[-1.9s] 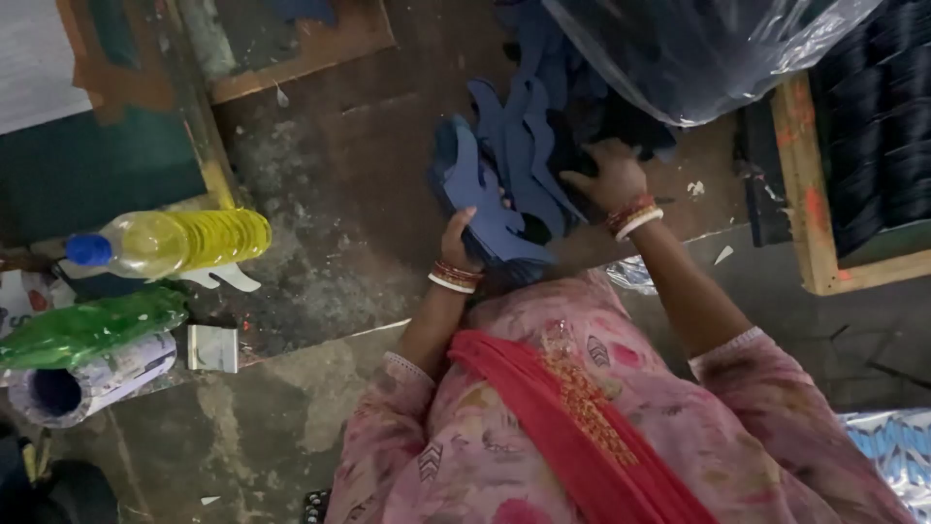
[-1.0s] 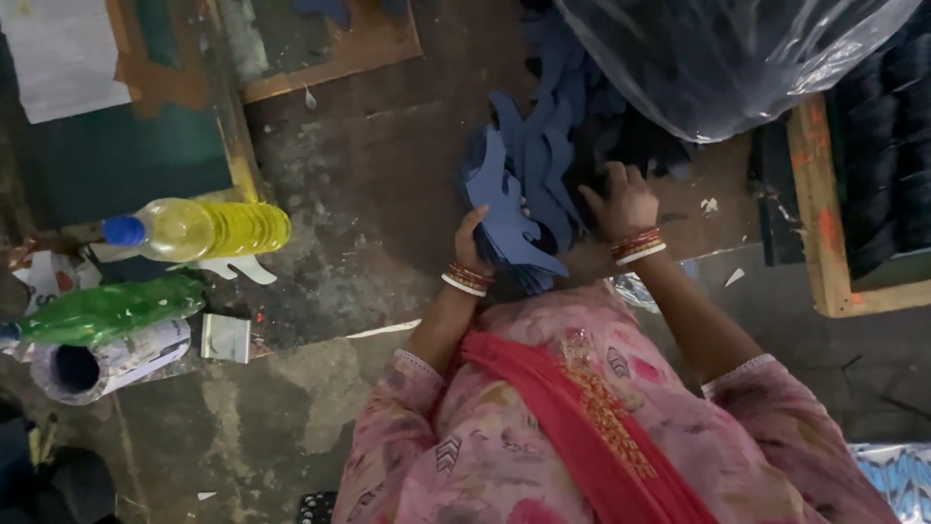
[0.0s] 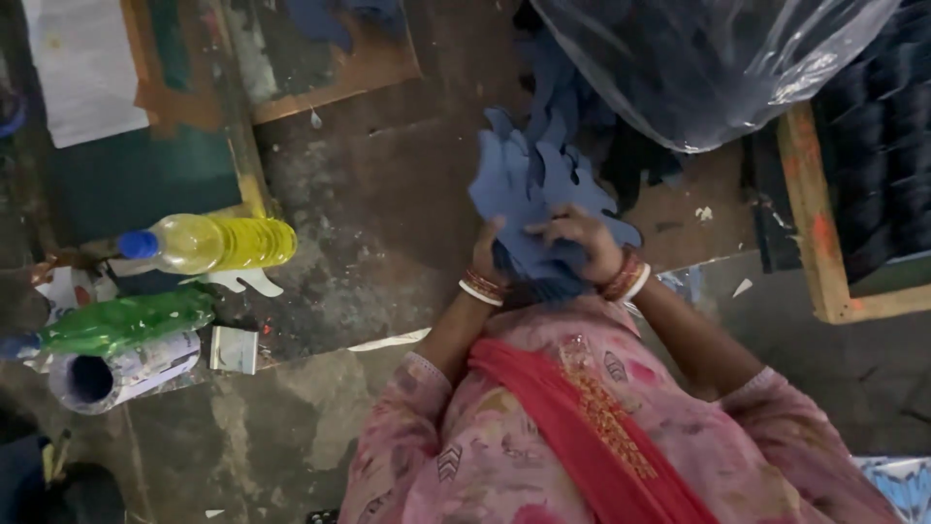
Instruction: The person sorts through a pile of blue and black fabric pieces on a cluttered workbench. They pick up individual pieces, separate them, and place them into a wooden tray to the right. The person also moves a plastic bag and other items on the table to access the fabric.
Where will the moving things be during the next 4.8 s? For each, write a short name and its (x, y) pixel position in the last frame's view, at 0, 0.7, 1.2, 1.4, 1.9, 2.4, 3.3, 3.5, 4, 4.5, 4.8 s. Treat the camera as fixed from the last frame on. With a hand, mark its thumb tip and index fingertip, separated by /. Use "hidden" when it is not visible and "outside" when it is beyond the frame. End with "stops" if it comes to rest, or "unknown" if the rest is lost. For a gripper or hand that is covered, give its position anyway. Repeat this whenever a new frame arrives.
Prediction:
thick stack of blue fabric cutouts: (512, 204) (517, 209) (522, 196) (498, 197) (454, 211) (464, 216) (473, 212) (475, 191) (516, 203) (497, 205) (495, 206)
left hand: (497, 220)/(527, 200) (493, 210)/(518, 198) (515, 214)/(540, 203) (491, 217)/(513, 198) (432, 231)/(442, 199) (444, 230)/(453, 207) (432, 212)/(451, 165) (450, 207)/(469, 166) (491, 216)/(505, 197) (469, 217)/(484, 194) (476, 214)/(490, 197)
right hand: (561, 255)/(551, 241) (605, 180)/(611, 165) (542, 231)/(533, 216) (493, 285)/(459, 228) (525, 203)/(517, 147) (576, 203)/(555, 186) (601, 198)/(605, 176) (594, 138)/(605, 119) (539, 128)/(547, 96) (577, 181)/(603, 135) (603, 173)/(613, 144)

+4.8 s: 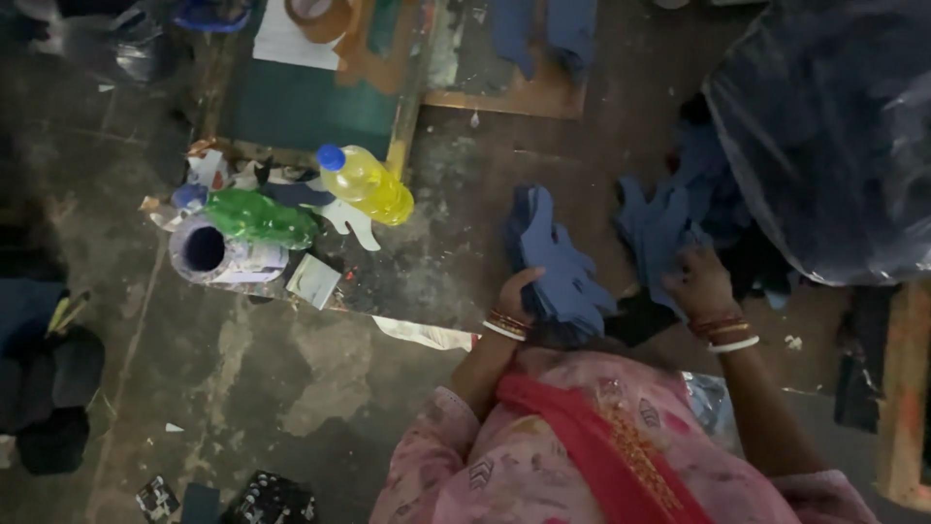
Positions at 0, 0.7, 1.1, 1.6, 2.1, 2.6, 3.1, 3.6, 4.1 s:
thick stack of blue fabric cutouts: (556, 269) (588, 244) (552, 273) (576, 277) (547, 274) (559, 273) (561, 282) (555, 276) (557, 276)
left hand: (537, 270)/(553, 261) (564, 271)/(575, 273) (527, 269)/(544, 263) (545, 271)/(562, 266) (517, 269)/(535, 263) (539, 275)/(550, 270) (538, 277)/(553, 273) (529, 271)/(542, 267) (537, 268)/(551, 264)
right hand: (661, 278)/(678, 256) (578, 301)/(579, 282) (638, 274)/(671, 251) (668, 265)/(688, 241) (695, 257)/(681, 244) (703, 270)/(709, 261) (660, 262)/(689, 246) (704, 243)/(696, 242) (638, 284)/(659, 255)

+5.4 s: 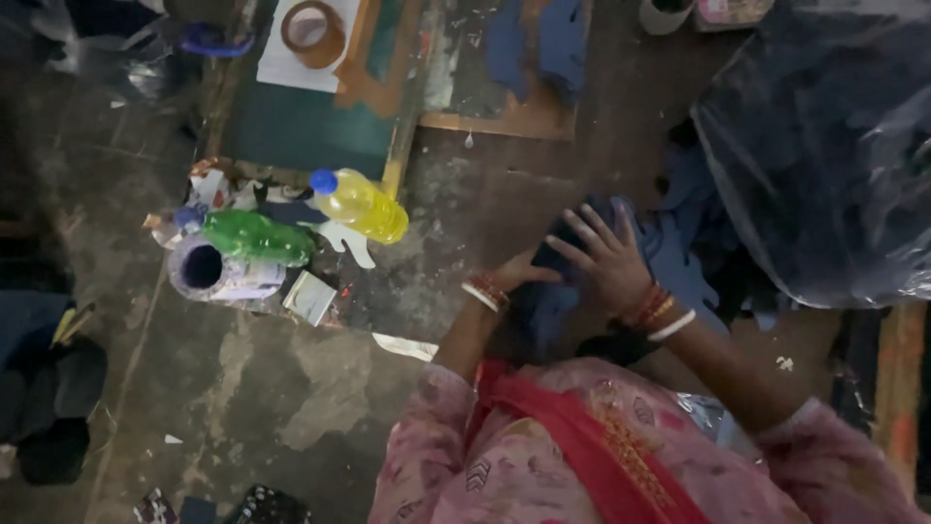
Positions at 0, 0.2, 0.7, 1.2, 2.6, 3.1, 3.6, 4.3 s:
thick stack of blue fabric cutouts: (564, 274) (560, 275) (555, 270) (553, 273) (536, 252) (538, 239) (546, 272) (548, 247)
left hand: (556, 267)/(566, 249) (575, 294)/(577, 256) (525, 294)/(525, 247) (533, 291)/(498, 249) (503, 283)/(467, 244) (510, 286)/(482, 250) (544, 282)/(530, 242) (517, 266)/(525, 217)
right hand: (572, 271)/(550, 237) (571, 287)/(543, 245) (584, 275)/(575, 244) (573, 281)/(587, 220) (566, 268)/(555, 217) (558, 259)/(557, 219) (572, 234)/(570, 192) (569, 246)/(561, 216)

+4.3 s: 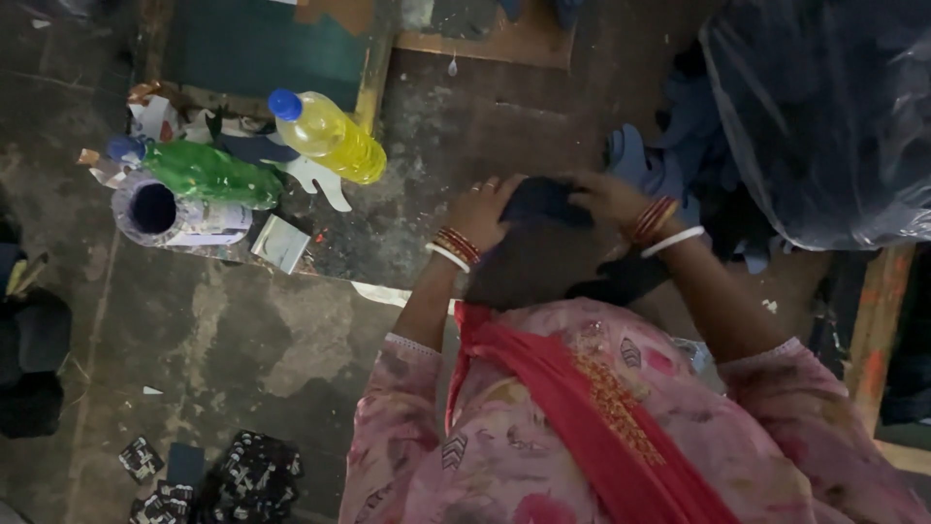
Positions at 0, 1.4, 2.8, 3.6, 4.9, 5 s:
thick stack of blue fabric cutouts: (545, 204) (528, 202) (535, 200) (846, 376) (855, 340) (850, 337)
left hand: (512, 225)/(520, 171) (481, 230)/(451, 179) (547, 215)/(554, 167) (783, 381)/(802, 332) (792, 347)/(846, 338) (770, 341)/(821, 330)
right hand: (569, 203)/(559, 169) (572, 224)/(595, 170) (566, 217)/(572, 172) (846, 408)/(880, 365) (837, 366)/(889, 328) (843, 372)/(906, 332)

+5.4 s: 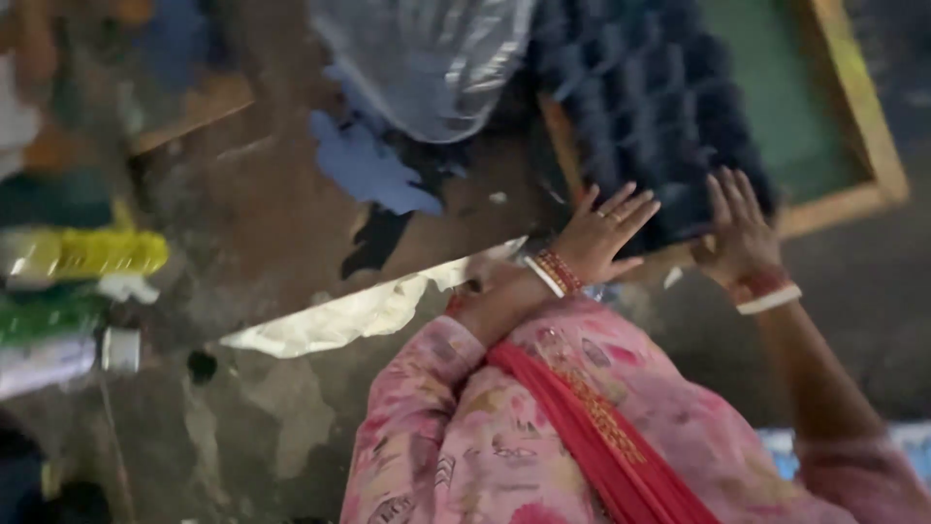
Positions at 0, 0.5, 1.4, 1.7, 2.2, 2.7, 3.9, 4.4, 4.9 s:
thin stack of blue fabric cutouts: hidden hidden hidden hidden (443, 177) (434, 225) (403, 229) (425, 216) (371, 201)
left hand: (640, 262)/(654, 201) (461, 291)/(447, 265) (466, 245)/(463, 223) (457, 236)/(457, 217) (446, 218)/(453, 206) (452, 233)/(458, 219) (415, 227)/(431, 216) (457, 228)/(451, 215) (400, 225)/(395, 205)
right hand: (694, 246)/(713, 176) (562, 262)/(546, 240) (491, 216)/(489, 180) (514, 194)/(515, 176) (491, 199)/(487, 185) (503, 204)/(518, 154) (476, 223)/(487, 185) (443, 250)/(439, 233) (515, 210)/(504, 200)

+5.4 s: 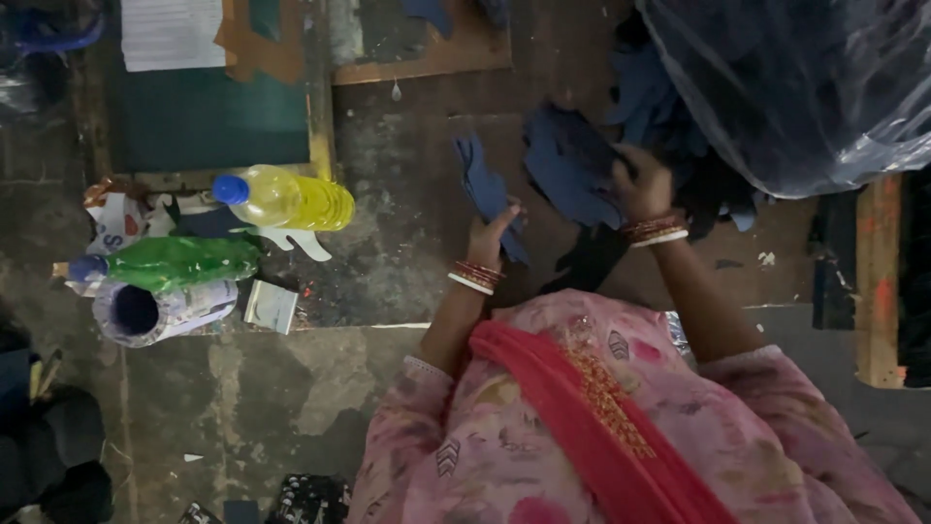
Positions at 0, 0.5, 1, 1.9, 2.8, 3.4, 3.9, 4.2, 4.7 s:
thin stack of blue fabric cutouts: (487, 195) (513, 187) (495, 194) (498, 195) (499, 195) (501, 202) (500, 203) (516, 204) (504, 201)
blue and black fabric cutout: hidden hidden hidden hidden (550, 161) (549, 162) (548, 164) (531, 195) (507, 200)
left hand: (514, 211)/(514, 206) (538, 208)/(538, 201) (513, 204)/(517, 196) (514, 205)/(521, 197) (513, 201)/(521, 204) (504, 196)/(518, 202) (503, 194)/(516, 199) (503, 195)/(531, 189) (514, 201)/(526, 201)
right hand: (613, 162)/(616, 144) (579, 192)/(576, 185) (576, 179)/(587, 157) (575, 205)/(576, 186) (563, 181)/(578, 144) (569, 178)/(584, 158) (574, 174)/(585, 154) (552, 203)/(540, 185) (574, 182)/(581, 171)

